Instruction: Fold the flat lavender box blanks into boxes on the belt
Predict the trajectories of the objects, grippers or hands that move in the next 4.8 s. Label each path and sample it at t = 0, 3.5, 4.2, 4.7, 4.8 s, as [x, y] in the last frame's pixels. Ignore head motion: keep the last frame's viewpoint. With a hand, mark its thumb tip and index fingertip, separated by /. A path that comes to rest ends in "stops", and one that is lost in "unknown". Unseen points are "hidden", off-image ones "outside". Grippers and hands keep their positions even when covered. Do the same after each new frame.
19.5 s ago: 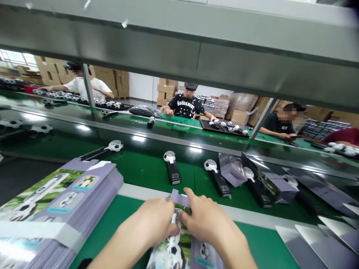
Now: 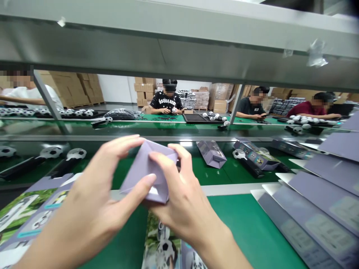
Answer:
lavender printed box: [150, 172] hidden [215, 160] stops
lavender printed box: [171, 247] [163, 194] [163, 198] [136, 207] [135, 209]
left hand: [149, 175]/[140, 142] [160, 221]/[155, 167] [156, 231]/[168, 178] unknown
right hand: [144, 200]/[150, 154] [189, 211]/[180, 141] [179, 184]/[167, 146] [116, 263]/[135, 195] outside/[136, 197]

